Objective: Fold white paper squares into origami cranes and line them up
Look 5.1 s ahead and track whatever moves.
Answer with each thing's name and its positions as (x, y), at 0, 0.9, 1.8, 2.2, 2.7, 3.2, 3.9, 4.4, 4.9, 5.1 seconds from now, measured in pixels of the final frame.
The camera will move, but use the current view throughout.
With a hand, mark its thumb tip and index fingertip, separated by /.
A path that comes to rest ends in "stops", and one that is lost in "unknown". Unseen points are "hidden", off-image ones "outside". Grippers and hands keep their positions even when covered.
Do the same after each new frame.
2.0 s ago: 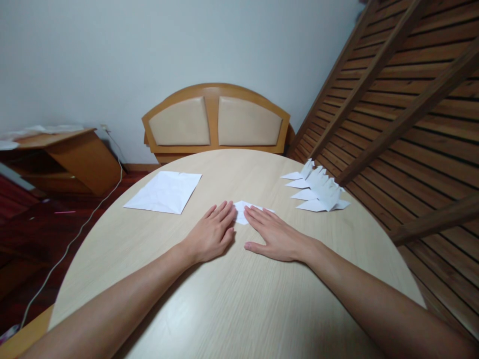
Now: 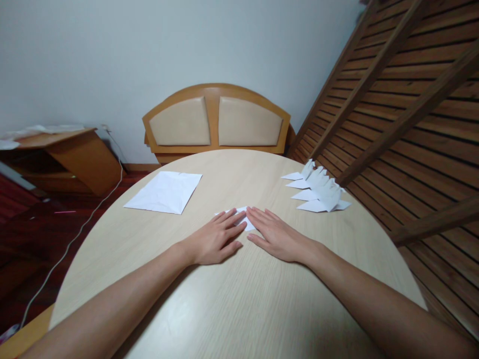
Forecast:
left hand: (240, 245)/(250, 225) (242, 242)/(246, 216) (242, 241)/(247, 219) (240, 239)/(245, 219) (238, 237)/(244, 220) (237, 236)/(242, 223) (230, 218)/(230, 219) (234, 225)/(240, 212) (240, 236)/(247, 232) (240, 234)/(245, 232)
right hand: (247, 238)/(242, 215) (245, 255)/(242, 215) (260, 230)/(254, 216) (263, 224)/(258, 220) (263, 224)/(254, 220) (262, 220)/(252, 218) (261, 214)/(258, 212) (258, 216)/(259, 218) (264, 215)/(262, 211) (251, 233)/(244, 224)

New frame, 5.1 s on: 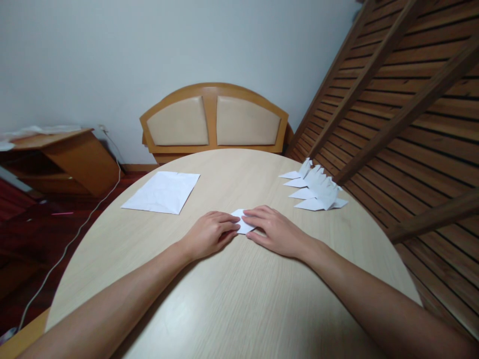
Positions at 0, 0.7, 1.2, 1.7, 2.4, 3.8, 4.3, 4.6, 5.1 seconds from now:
left hand: (237, 233)/(242, 231) (231, 230)/(244, 229) (228, 231)/(242, 224) (232, 235)/(245, 228) (237, 242)/(248, 231) (237, 233)/(240, 233) (234, 227)/(237, 228) (230, 221)/(233, 223) (232, 224)/(235, 222)
right hand: (248, 232)/(241, 223) (250, 221)/(243, 222) (245, 253)/(237, 221) (256, 224)/(254, 226) (251, 225)/(243, 217) (245, 230)/(243, 225) (242, 226)/(236, 225) (240, 219)/(237, 224) (242, 222)/(240, 223)

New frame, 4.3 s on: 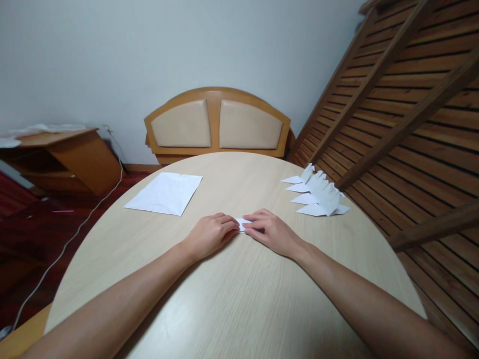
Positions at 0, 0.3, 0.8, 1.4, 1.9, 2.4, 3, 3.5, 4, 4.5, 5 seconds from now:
partly folded white paper crane: (242, 225) (242, 225) (243, 230) (240, 230) (241, 229) (243, 228) (241, 232) (240, 212) (238, 215) (235, 212) (233, 209)
left hand: (237, 231)/(240, 232) (233, 224)/(236, 226) (235, 227)/(238, 226) (233, 230)/(238, 228) (232, 230)/(234, 228) (234, 226)/(235, 228) (238, 230)/(237, 230) (222, 211)/(217, 192) (240, 219)/(237, 215) stops
right hand: (245, 230)/(239, 229) (243, 223)/(240, 228) (245, 225)/(243, 227) (243, 231)/(239, 231) (242, 229)/(237, 224) (251, 226)/(243, 225) (243, 229)/(239, 229) (253, 211)/(250, 209) (248, 211)/(243, 217) (243, 219)/(242, 222) (240, 223)/(235, 219)

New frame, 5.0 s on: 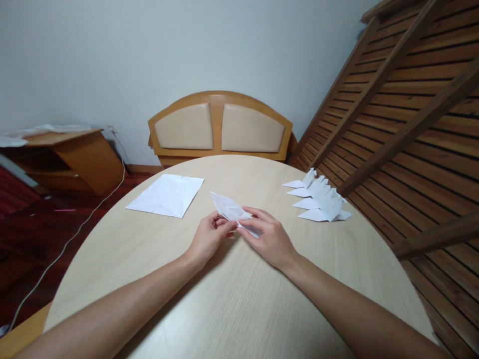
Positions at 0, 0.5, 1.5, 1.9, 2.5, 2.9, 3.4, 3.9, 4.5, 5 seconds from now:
partly folded white paper crane: (235, 213) (242, 230) (242, 235) (241, 239) (242, 227) (245, 225) (243, 228) (243, 235) (244, 239) (240, 238)
left hand: (241, 221)/(236, 218) (242, 225)/(244, 221) (234, 217)/(238, 221) (231, 215)/(232, 225) (234, 223)/(238, 223) (236, 234)/(242, 220) (238, 226)/(238, 230) (243, 227)/(232, 224) (241, 228)/(228, 232) (239, 223)/(224, 228)
right hand: (242, 228)/(237, 223) (242, 227)/(242, 218) (244, 226)/(236, 231) (241, 231)/(241, 237) (249, 224)/(244, 225) (251, 227)/(245, 222) (248, 227)/(250, 233) (248, 223)/(250, 207) (246, 225)/(253, 229) (244, 233)/(249, 226)

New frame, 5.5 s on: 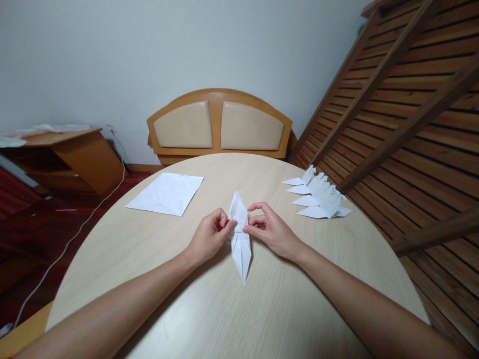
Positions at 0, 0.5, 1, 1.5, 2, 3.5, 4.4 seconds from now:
partly folded white paper crane: (239, 235) (240, 232) (244, 223) (246, 226) (244, 222) (244, 216) (242, 210)
left hand: (237, 221)/(222, 228) (234, 218)/(235, 218) (238, 227)/(244, 216) (236, 223)/(243, 222) (236, 225)/(235, 229) (241, 221)/(241, 223) (239, 220)/(231, 215)
right hand: (242, 229)/(248, 213) (242, 232)/(239, 226) (248, 221)/(244, 216) (246, 222)/(244, 218) (247, 221)/(241, 214) (247, 222)/(249, 216) (247, 222)/(252, 214)

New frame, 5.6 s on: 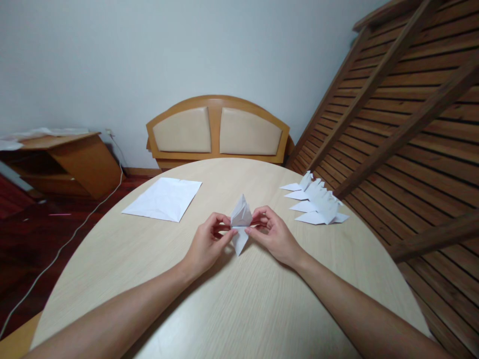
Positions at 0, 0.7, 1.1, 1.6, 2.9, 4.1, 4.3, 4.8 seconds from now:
partly folded white paper crane: (240, 224) (241, 219) (242, 224) (241, 227) (239, 242) stops
left hand: (237, 230)/(230, 226) (233, 230)/(239, 222) (232, 229)/(239, 226) (234, 229)/(237, 230) (236, 233)/(240, 234) stops
right hand: (243, 230)/(251, 221) (244, 231)/(241, 219) (245, 230)/(242, 227) (245, 230)/(244, 231) (243, 240)/(244, 242) (249, 229)/(245, 231) (249, 230)/(243, 231) (246, 236)/(244, 235)

